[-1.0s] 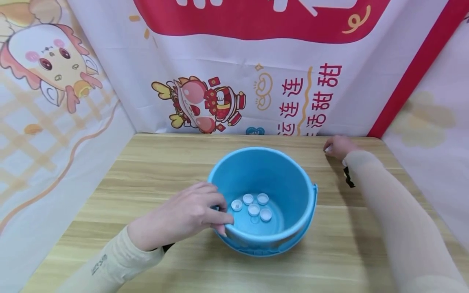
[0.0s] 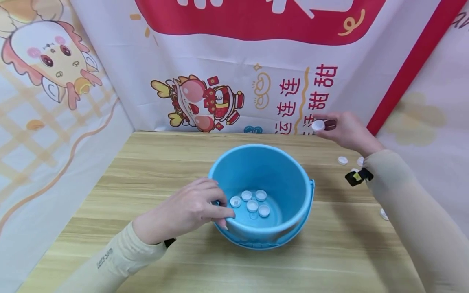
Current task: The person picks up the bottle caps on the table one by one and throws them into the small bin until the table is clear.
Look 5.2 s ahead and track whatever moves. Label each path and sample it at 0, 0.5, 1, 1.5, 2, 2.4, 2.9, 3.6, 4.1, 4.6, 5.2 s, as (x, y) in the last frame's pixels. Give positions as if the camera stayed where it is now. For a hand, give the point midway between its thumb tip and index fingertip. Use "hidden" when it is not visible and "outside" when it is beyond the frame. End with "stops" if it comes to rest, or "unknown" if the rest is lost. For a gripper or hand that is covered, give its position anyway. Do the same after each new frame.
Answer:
white bottle cap: (318, 125) (308, 117) (278, 136) (255, 133) (250, 137) (245, 167) (268, 219) stops
white bottle cap: (342, 160) (342, 160) (342, 160) (342, 160) (342, 160) (342, 160) (342, 160) (342, 160) (342, 161) (342, 159) (330, 142)
right hand: (309, 125) (297, 120) (269, 138) (247, 136) (241, 140) (238, 147) (265, 138) (334, 143) (334, 156) (334, 159) (321, 141)

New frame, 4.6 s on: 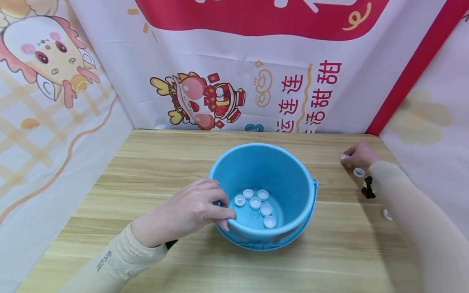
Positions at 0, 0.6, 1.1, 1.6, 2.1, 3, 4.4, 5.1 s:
white bottle cap: (345, 158) (333, 141) (324, 129) (300, 134) (291, 138) (289, 142) (276, 202) (276, 202)
right hand: (337, 158) (324, 140) (314, 127) (291, 133) (281, 138) (279, 141) (338, 134) (351, 168)

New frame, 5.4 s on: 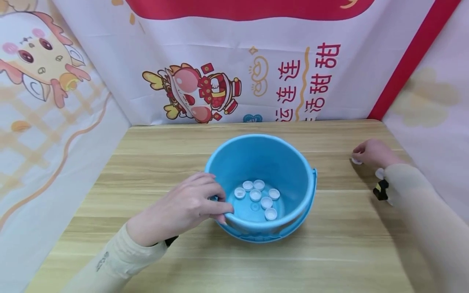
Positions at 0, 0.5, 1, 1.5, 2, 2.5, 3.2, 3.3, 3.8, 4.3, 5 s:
white bottle cap: (356, 160) (355, 161) (354, 161) (335, 149) (326, 126) (300, 116) (253, 128) (252, 130) (248, 205) hidden hidden
right hand: (349, 155) (348, 160) (346, 160) (324, 148) (318, 123) (291, 113) (246, 127) (245, 130) (244, 136) (254, 128) (338, 102)

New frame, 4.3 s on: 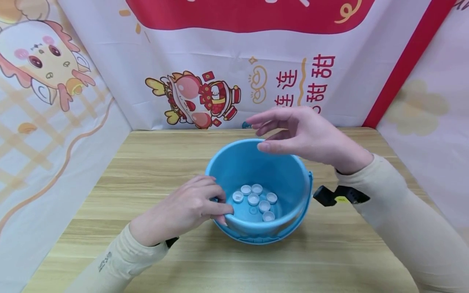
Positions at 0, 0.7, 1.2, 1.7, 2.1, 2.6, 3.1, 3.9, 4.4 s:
translucent white bottle cap: (365, 153) (365, 153) (365, 153) (361, 151) (357, 140) (343, 119) (311, 113) (255, 136) (245, 145)
right hand: (253, 132) (333, 109) (357, 144) (356, 151) (348, 140) (331, 119) (302, 115) (245, 139) (236, 144)

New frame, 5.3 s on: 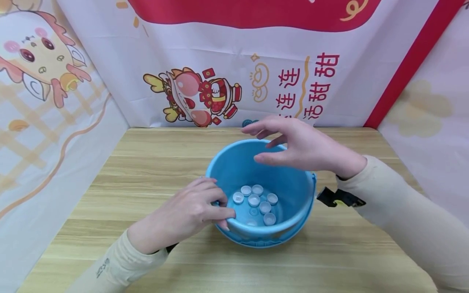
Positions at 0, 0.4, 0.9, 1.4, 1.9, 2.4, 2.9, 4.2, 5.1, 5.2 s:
translucent white bottle cap: (378, 181) (378, 181) (378, 181) (378, 181) (377, 180) (373, 165) (347, 144) (259, 143) hidden hidden
right hand: (247, 146) (290, 129) (351, 137) (368, 173) (367, 183) (360, 166) (330, 145) (247, 148) (243, 157) (246, 155)

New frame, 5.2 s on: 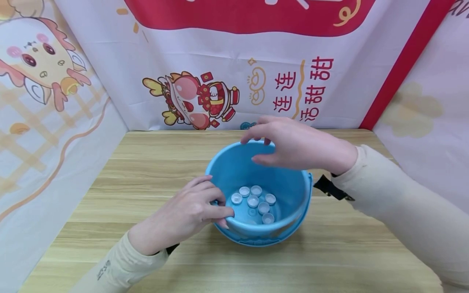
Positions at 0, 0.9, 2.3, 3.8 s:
white bottle cap: (386, 206) (386, 206) (384, 202) (305, 124)
right hand: (244, 155) (330, 147) (372, 205) (295, 128)

